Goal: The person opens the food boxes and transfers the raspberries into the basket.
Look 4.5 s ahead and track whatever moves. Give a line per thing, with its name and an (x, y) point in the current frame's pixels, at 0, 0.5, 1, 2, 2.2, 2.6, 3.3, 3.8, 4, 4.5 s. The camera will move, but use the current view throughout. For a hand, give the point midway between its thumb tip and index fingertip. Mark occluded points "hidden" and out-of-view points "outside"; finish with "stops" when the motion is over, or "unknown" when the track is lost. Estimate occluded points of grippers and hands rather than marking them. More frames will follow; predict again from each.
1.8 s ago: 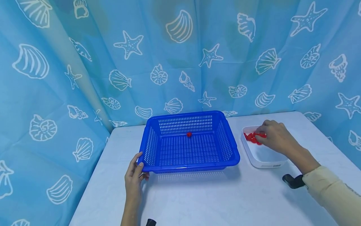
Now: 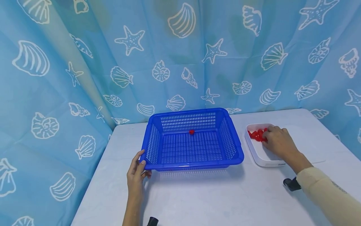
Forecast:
red raspberry: hidden hidden hidden (266, 131) (261, 131) (260, 129) (253, 129) (247, 127) (243, 127) (240, 128)
right hand: (263, 142) (264, 143) (265, 142) (270, 133) (267, 131) (264, 128) (257, 128) (252, 126) (248, 125) (244, 126)

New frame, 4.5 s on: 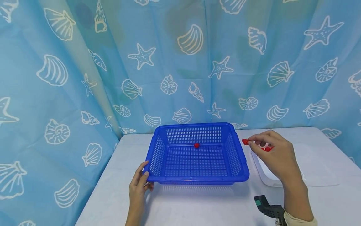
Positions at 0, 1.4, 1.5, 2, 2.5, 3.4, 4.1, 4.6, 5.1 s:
red raspberry: hidden hidden hidden (275, 159) (275, 159) (274, 159) (271, 153) (269, 149) (263, 141)
right hand: (249, 140) (261, 135) (262, 136) (271, 143) (278, 153) (278, 158) (279, 157) (276, 151) (266, 144)

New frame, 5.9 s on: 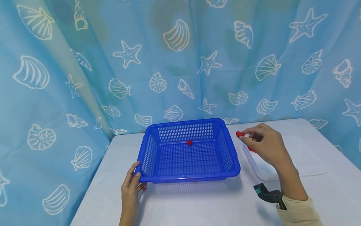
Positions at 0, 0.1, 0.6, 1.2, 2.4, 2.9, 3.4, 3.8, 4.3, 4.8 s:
red raspberry: (239, 134) (237, 134) (231, 137) (223, 142) (202, 171) (202, 171) (202, 171) hidden hidden hidden
red raspberry: hidden hidden hidden hidden hidden hidden hidden (256, 148) (257, 143) (252, 136)
right hand: (243, 136) (241, 136) (235, 138) (227, 143) (262, 136) (262, 144) (262, 146) (262, 149) (263, 143) (257, 136)

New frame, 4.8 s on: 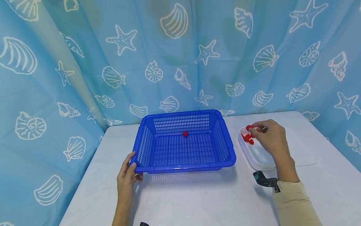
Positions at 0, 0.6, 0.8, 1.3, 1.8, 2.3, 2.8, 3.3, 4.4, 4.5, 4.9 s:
red raspberry: (249, 127) (238, 126) (236, 127) (232, 128) (231, 129) (224, 132) (208, 152) stops
right hand: (253, 128) (243, 127) (241, 127) (236, 128) (234, 129) (227, 131) (234, 125) (259, 122) (254, 137) stops

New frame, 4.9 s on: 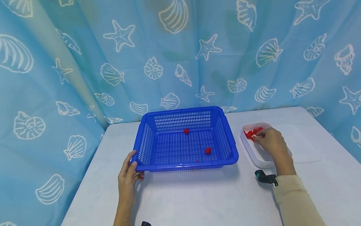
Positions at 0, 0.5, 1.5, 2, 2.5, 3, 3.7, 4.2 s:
red raspberry: (254, 137) (253, 138) (253, 127) (248, 123) (239, 125) (232, 128) (228, 130) (226, 131)
right hand: (256, 137) (257, 138) (255, 128) (251, 124) (243, 127) (236, 129) (230, 131) (228, 132)

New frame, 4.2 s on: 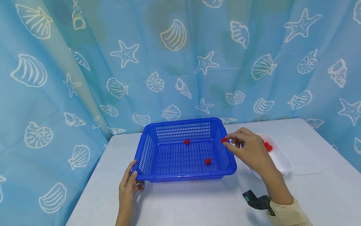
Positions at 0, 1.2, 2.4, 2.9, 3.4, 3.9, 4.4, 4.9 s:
red raspberry: (224, 141) (194, 167) stops
red raspberry: hidden hidden (248, 144) (247, 143) (248, 140) (246, 137) (240, 135) (230, 137)
right hand: (226, 141) (254, 137) (247, 143) (249, 143) (251, 140) (250, 139) (244, 137) (235, 138)

